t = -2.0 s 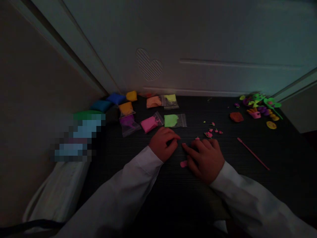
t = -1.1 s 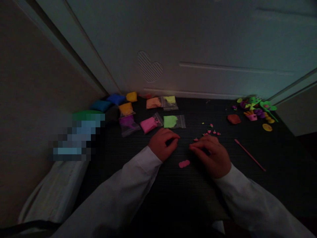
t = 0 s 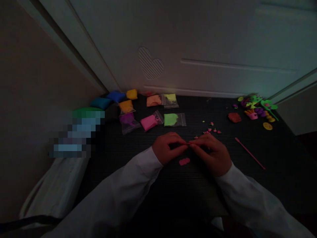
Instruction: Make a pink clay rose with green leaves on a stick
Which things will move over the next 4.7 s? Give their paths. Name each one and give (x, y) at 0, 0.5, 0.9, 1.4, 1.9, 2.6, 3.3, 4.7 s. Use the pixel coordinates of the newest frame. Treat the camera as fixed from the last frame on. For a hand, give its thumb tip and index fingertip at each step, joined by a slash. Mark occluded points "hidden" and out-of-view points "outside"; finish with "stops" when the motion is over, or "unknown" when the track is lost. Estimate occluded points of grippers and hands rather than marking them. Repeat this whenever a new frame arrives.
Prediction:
left hand: (187, 148)/(188, 146) (185, 143)/(187, 145) (186, 144)/(187, 143) (188, 144)/(188, 145) (187, 143)/(188, 141) (186, 142)/(188, 140) (187, 143)/(190, 142) (189, 144)/(188, 137)

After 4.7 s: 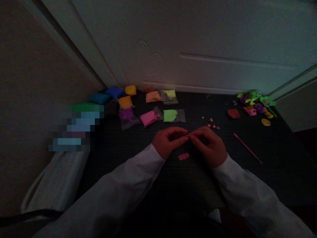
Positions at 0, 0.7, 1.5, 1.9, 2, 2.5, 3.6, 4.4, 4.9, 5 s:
small pink clay petal: (188, 135) (189, 135) (189, 137) (189, 137) (189, 137) (188, 137) (198, 148) (191, 154) stops
left hand: (188, 140)/(187, 133) (188, 139)/(188, 135) (187, 138)/(187, 136) (186, 139)/(188, 137) (187, 138)/(187, 137) (186, 138)/(187, 138) (184, 135)/(185, 136) (184, 138)/(187, 138) (189, 151)/(190, 144) (189, 152)/(190, 146)
right hand: (192, 138)/(189, 137) (192, 138)/(190, 137) (192, 140)/(192, 140) (191, 141)/(189, 140) (190, 141)/(189, 141) (190, 142)/(189, 141) (203, 149)/(201, 148) (194, 156)/(194, 155) stops

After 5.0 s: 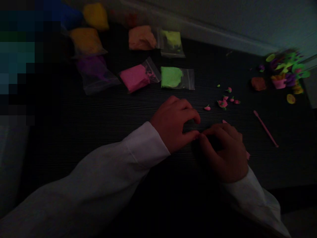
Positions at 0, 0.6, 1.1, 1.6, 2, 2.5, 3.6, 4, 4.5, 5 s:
left hand: (199, 134)/(200, 125) (199, 135)/(199, 125) (195, 127)/(197, 121) (197, 126)/(195, 120) (197, 125)/(195, 120) (197, 124)/(195, 120) (197, 121)/(196, 121) (192, 104)/(191, 107) stops
right hand: (202, 139)/(203, 137) (205, 140)/(205, 136) (204, 151)/(199, 139) (202, 149)/(197, 136) (202, 148)/(198, 134) (204, 149)/(200, 135) (195, 155)/(189, 139) (195, 157)/(188, 140) (191, 159)/(184, 142) (193, 156)/(189, 138)

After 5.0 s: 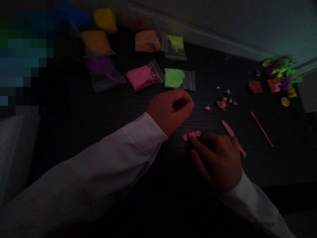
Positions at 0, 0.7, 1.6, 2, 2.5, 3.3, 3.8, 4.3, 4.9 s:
right hand: (194, 152)/(190, 135) (196, 151)/(194, 135) (200, 149)/(199, 134) (203, 148)/(201, 134) (204, 148)/(203, 134) (201, 150)/(200, 134) (193, 160)/(189, 141) stops

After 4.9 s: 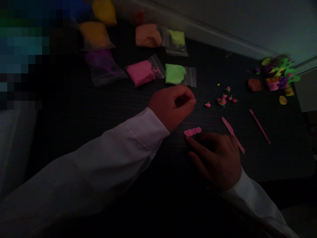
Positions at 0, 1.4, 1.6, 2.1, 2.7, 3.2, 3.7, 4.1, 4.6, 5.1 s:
right hand: (192, 154)/(188, 138) (194, 154)/(192, 136) (196, 154)/(192, 137) (193, 153)/(190, 135) (196, 153)/(194, 134) (197, 151)/(194, 135) (199, 142)/(201, 133) (194, 142)/(192, 131) (195, 144)/(193, 136) (197, 143)/(195, 134)

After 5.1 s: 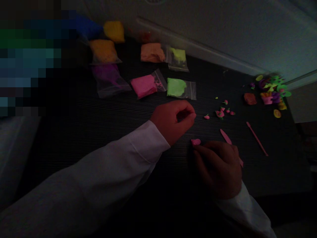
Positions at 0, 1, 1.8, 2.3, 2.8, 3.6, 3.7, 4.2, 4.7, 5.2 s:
pink clay strip of overlapping petals: (196, 142) (196, 142) (196, 142) (196, 141) (196, 141) (220, 121) (218, 112) (210, 114) stops
left hand: (194, 115)/(195, 118) (195, 116)/(196, 118) (195, 116)/(196, 118) (195, 116)/(196, 118) (195, 116)/(196, 118) (201, 119)/(201, 121) (202, 118)/(204, 119) (204, 124)/(211, 120) stops
right hand: (197, 156)/(195, 146) (198, 152)/(195, 144) (198, 151)/(199, 144) (197, 150)/(198, 145) (199, 150)/(199, 144) (218, 134)/(224, 125) (218, 128)/(226, 117) (211, 129)/(217, 117) (212, 125)/(217, 116) (211, 123)/(214, 112)

